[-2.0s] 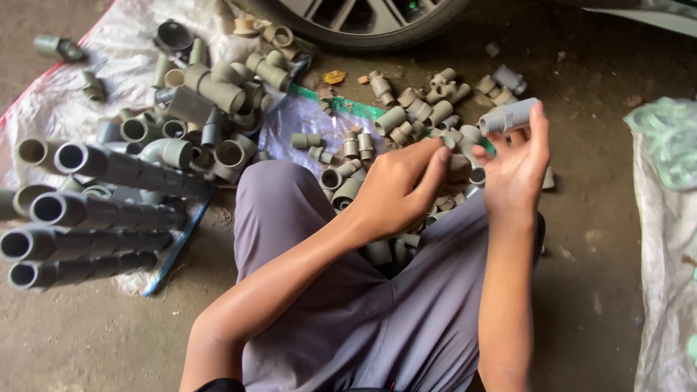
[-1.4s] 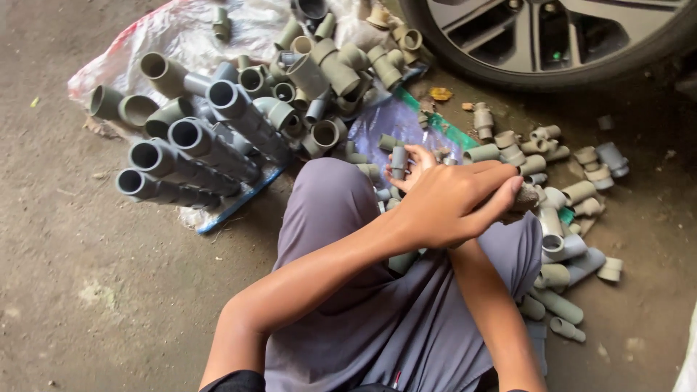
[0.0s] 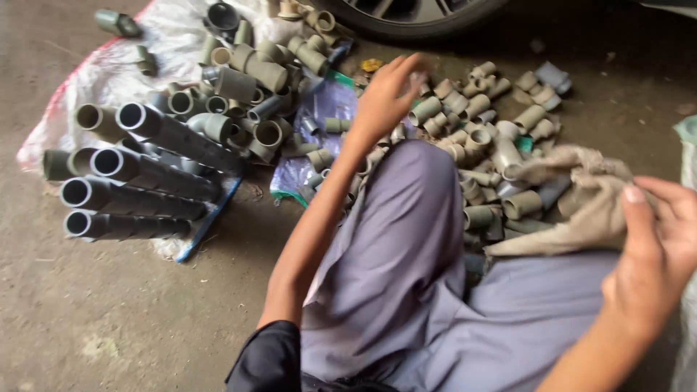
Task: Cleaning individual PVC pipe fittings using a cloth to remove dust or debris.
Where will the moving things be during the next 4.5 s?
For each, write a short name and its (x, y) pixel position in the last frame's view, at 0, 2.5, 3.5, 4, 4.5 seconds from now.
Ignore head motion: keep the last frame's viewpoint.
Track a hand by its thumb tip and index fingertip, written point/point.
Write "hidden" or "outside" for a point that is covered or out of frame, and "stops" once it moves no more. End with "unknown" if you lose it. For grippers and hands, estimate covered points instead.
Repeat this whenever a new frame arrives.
beige cleaning cloth: (577, 201) (569, 282) (525, 175) (491, 181) (515, 148)
small olive PVC fitting: hidden (355, 97) hidden hidden (542, 126)
left hand: (408, 87)/(420, 69) (363, 99)/(348, 94) (511, 169)/(565, 84) (491, 174)/(551, 98) (514, 137)/(526, 99)
right hand: (635, 189)/(641, 183) (646, 295)/(643, 290) (585, 150)/(565, 156) (526, 139)/(510, 127) (511, 129)/(580, 80)

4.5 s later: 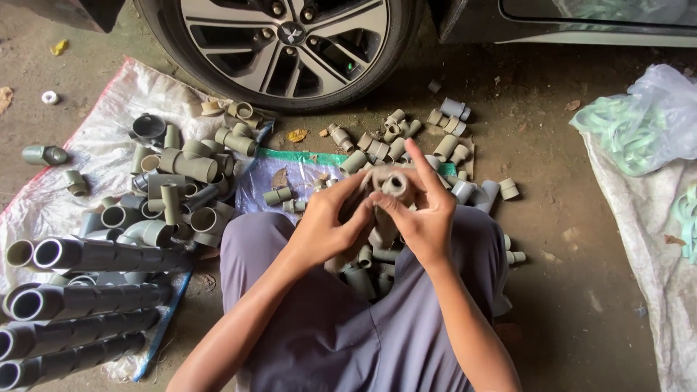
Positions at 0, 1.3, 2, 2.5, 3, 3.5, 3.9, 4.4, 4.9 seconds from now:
beige cleaning cloth: (381, 207) (373, 185) (383, 209) (367, 234) (369, 217) (364, 238) (371, 243) (356, 220) (353, 194)
small olive PVC fitting: (395, 185) (389, 163) hidden hidden hidden hidden hidden hidden hidden
left hand: (374, 201)/(377, 166) (375, 181)/(369, 174) (369, 185)/(378, 161) (381, 202)/(366, 185) (368, 194)/(354, 199) (369, 209)/(354, 204) (372, 217)/(354, 203) (342, 190)/(348, 197) (337, 178)/(350, 167)
right hand: (373, 193)/(411, 143) (388, 180)/(387, 154) (411, 172)/(400, 172) (390, 182)/(386, 202) (388, 190)/(382, 182) (385, 191)/(381, 211) (379, 188)/(373, 211) (363, 217)/(376, 193) (394, 183)/(405, 159)

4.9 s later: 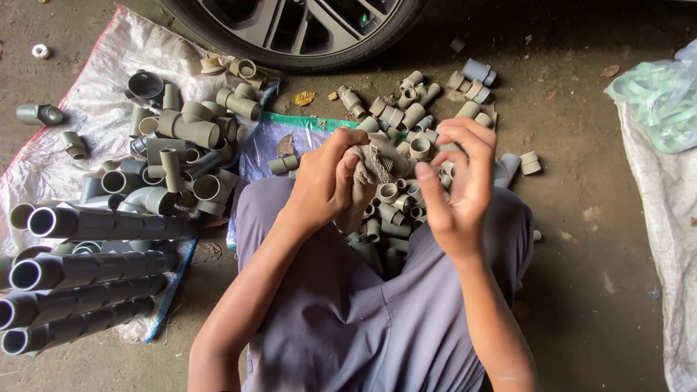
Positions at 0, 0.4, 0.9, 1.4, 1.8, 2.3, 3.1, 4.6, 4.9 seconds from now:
beige cleaning cloth: (370, 172) (357, 180) (281, 210) (286, 236) (328, 222) (428, 205) (518, 192) (512, 215) (517, 211)
left hand: (352, 154)/(367, 141) (355, 165)/(357, 152) (273, 220)/(281, 203) (281, 217)/(286, 201) (332, 203)/(339, 188) (371, 157)/(389, 142) (371, 179)/(373, 168) (378, 164)/(379, 147) (381, 165)/(385, 152)
right hand: (420, 163)/(435, 134) (386, 161)/(391, 133) (293, 166)/(299, 160) (236, 182)/(223, 183) (371, 167)/(355, 173) (444, 182)/(481, 205) (537, 172)/(568, 200) (527, 197)/(546, 227) (530, 197)/(545, 226)

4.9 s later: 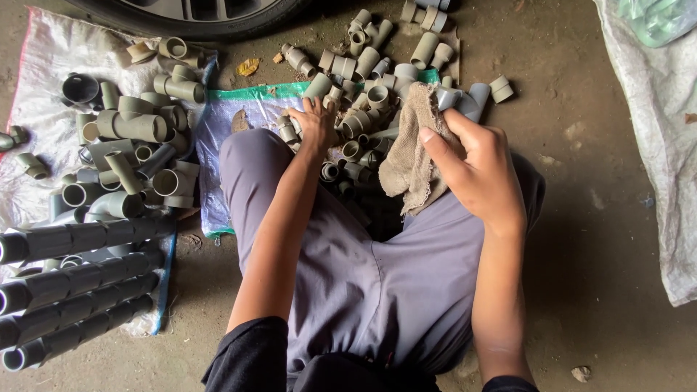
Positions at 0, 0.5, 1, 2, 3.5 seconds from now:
beige cleaning cloth: (416, 152) (411, 159) (408, 163) (396, 157) (380, 114)
left hand: (326, 126)/(330, 110) (335, 139)/(327, 129) (340, 139)/(327, 122) (345, 147)/(342, 116) (245, 119)/outside
right hand: (426, 134)/(447, 162) (422, 136)/(446, 165) (416, 139)/(443, 168) (406, 138)/(425, 161) (420, 90)/(416, 99)

